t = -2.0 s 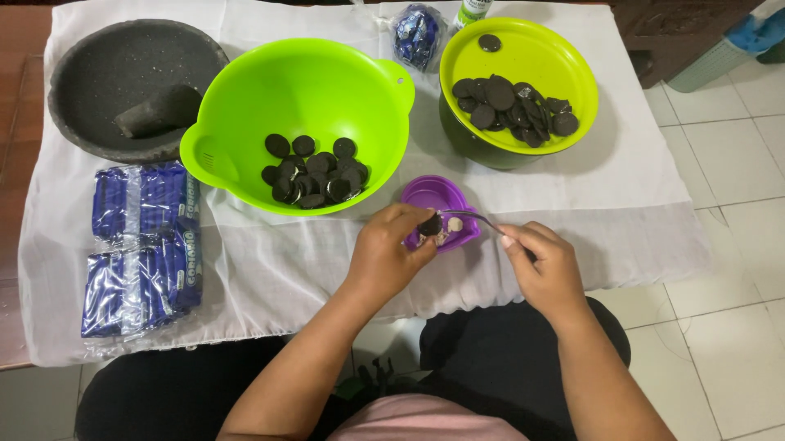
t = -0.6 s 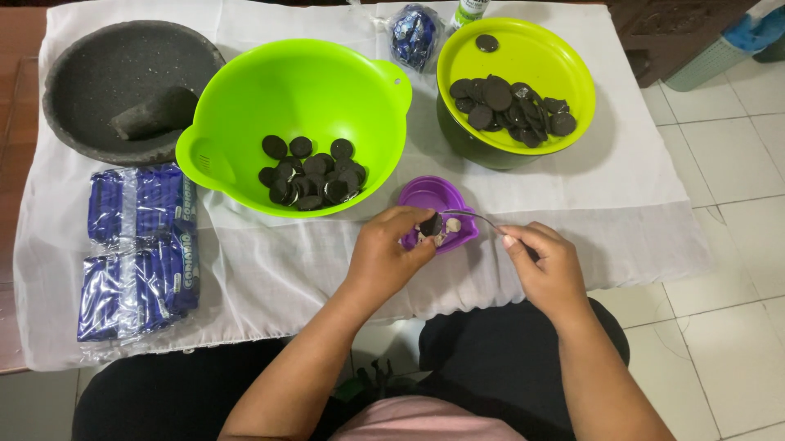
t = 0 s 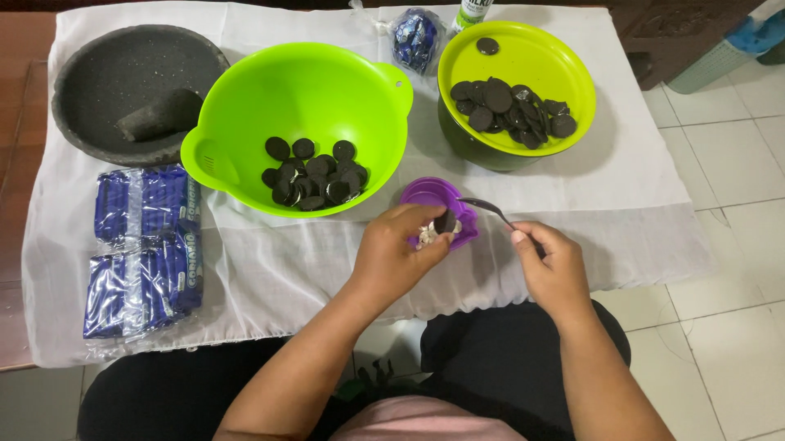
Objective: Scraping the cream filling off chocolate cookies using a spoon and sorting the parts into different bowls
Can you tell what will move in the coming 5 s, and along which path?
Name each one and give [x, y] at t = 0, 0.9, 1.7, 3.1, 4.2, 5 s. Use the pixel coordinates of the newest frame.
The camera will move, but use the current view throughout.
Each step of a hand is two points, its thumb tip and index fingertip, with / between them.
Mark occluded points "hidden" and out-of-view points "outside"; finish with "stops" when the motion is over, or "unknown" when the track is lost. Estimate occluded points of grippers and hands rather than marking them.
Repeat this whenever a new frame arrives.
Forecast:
metal spoon: [503, 217] [492, 212] [496, 209] [514, 196] [508, 192] [500, 212]
chocolate cookie with cream: [277, 148] hidden [298, 115] [455, 221] [438, 216] [441, 219]
plain chocolate cookie half: hidden hidden hidden [470, 205] [448, 195] [449, 198]
left hand: [448, 238]/[443, 210] [311, 104]/[317, 105] [298, 131]/[290, 114] [445, 217]/[452, 207] [433, 217]/[434, 198] [437, 220]/[435, 199]
right hand: [519, 236]/[508, 229] [511, 239]/[503, 229] [507, 234]/[501, 224] [484, 215]/[486, 208] [520, 200]/[519, 193] [515, 214]/[514, 209]

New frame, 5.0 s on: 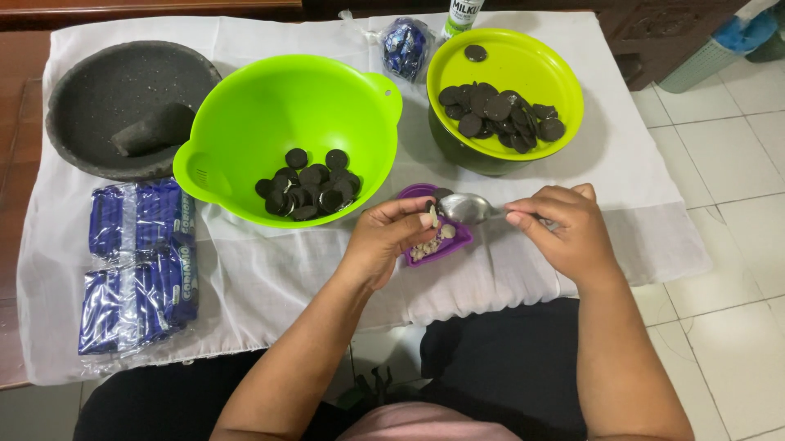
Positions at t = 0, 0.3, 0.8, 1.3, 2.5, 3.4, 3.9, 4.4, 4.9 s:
metal spoon: [493, 211] [499, 211] [521, 192] [506, 178] [458, 229] [462, 226] stops
chocolate cookie with cream: [433, 217] [432, 216] [435, 218] [459, 220] [422, 208] [433, 209] stops
plain chocolate cookie half: [443, 198] [443, 197] [446, 202] [472, 206] hidden hidden hidden hidden hidden
left hand: [431, 220]/[429, 200] [431, 221]/[429, 199] [433, 223]/[431, 201] [459, 230]/[458, 206] [432, 225]/[410, 194] [445, 229]/[422, 198] stops
right hand: [507, 212]/[506, 207] [515, 214]/[513, 209] [532, 200]/[527, 198] [486, 209]/[487, 205] [479, 261]/[469, 246] [473, 254]/[467, 239] [474, 255]/[469, 238] [475, 260]/[470, 246] [476, 250]/[469, 236]

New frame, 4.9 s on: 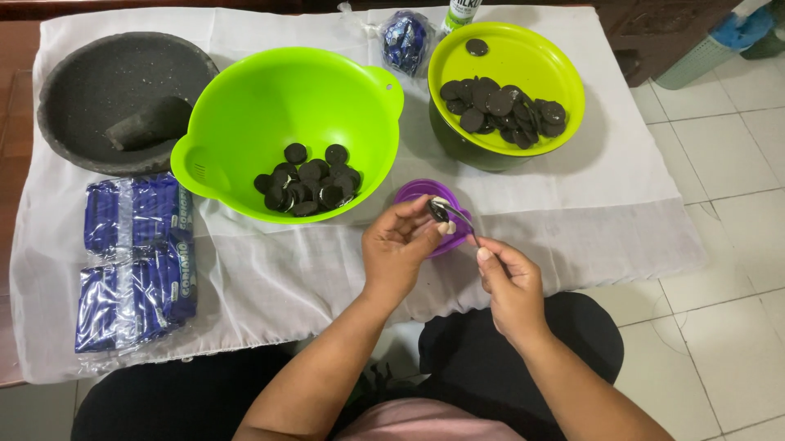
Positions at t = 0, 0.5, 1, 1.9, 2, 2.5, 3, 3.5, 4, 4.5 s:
metal spoon: [467, 224] [465, 228] [470, 224] [565, 202] [566, 202] [545, 205] [540, 204] [487, 193] [446, 219] [484, 205]
chocolate cookie with cream: [294, 153] [294, 153] [294, 153] [294, 153] [294, 153] [294, 153] [301, 153] [430, 214] [439, 241] [434, 225]
left hand: [449, 229]/[427, 197] [440, 225]/[419, 194] [450, 232]/[431, 200] [516, 104]/[526, 77] [497, 93]/[514, 71] [304, 149]/[312, 140] [301, 162]/[286, 148] [433, 236]/[429, 197] [445, 240]/[434, 225] [440, 241]/[438, 220]
right hand: [478, 250]/[472, 236] [481, 256]/[474, 242] [482, 249]/[475, 237] [562, 230]/[556, 215] [564, 230]/[558, 216] [543, 231]/[536, 214] [541, 231]/[532, 214] [477, 228]/[469, 212] [439, 248]/[445, 230] [466, 229]/[465, 222]

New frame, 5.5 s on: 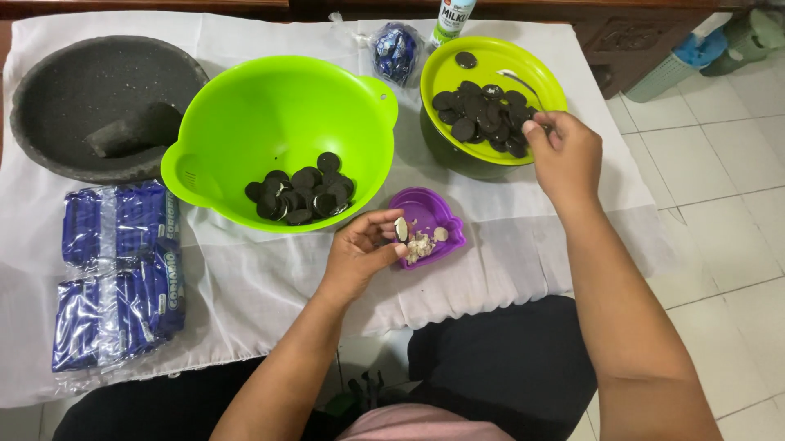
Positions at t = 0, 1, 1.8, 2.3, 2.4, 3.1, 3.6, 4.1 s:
metal spoon: [531, 92] [426, 246] [427, 248] [430, 241] [427, 248] [433, 238] [435, 237] [440, 231]
chocolate cookie with cream: [401, 229] [393, 229] [397, 230] [403, 234] [398, 233] [409, 242] [409, 249] [411, 262]
left hand: [409, 250]/[398, 211] [405, 247]/[394, 220] [405, 251]/[396, 220] [407, 253]/[400, 226] [403, 251]/[397, 226] [412, 262]/[406, 224] [408, 268]/[406, 220] [407, 280]/[412, 224]
right hand: [530, 128]/[537, 120] [446, 269]/[434, 262] [445, 271]/[434, 264] [444, 263]/[430, 258] [442, 270]/[430, 263] [448, 259]/[438, 252] [449, 260]/[439, 250] [455, 254]/[445, 247]

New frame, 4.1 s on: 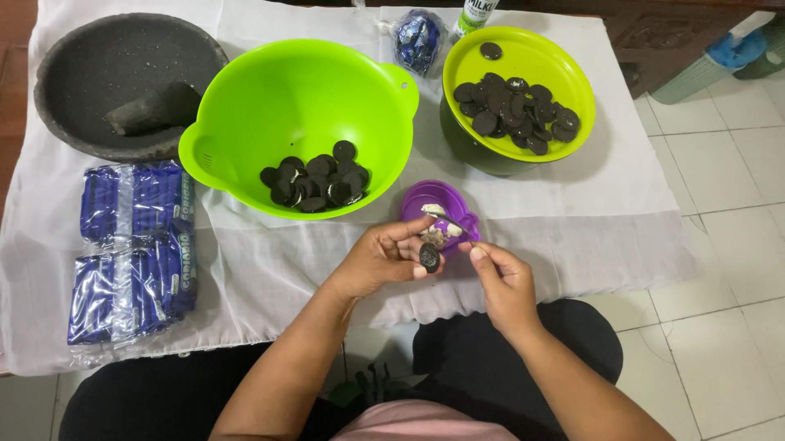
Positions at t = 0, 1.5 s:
metal spoon: [459, 227] [467, 246]
chocolate cookie with cream: [429, 257] [437, 218]
left hand: [422, 274]/[430, 218] [442, 233]/[433, 209]
right hand: [473, 251]/[463, 243] [490, 259]/[484, 262]

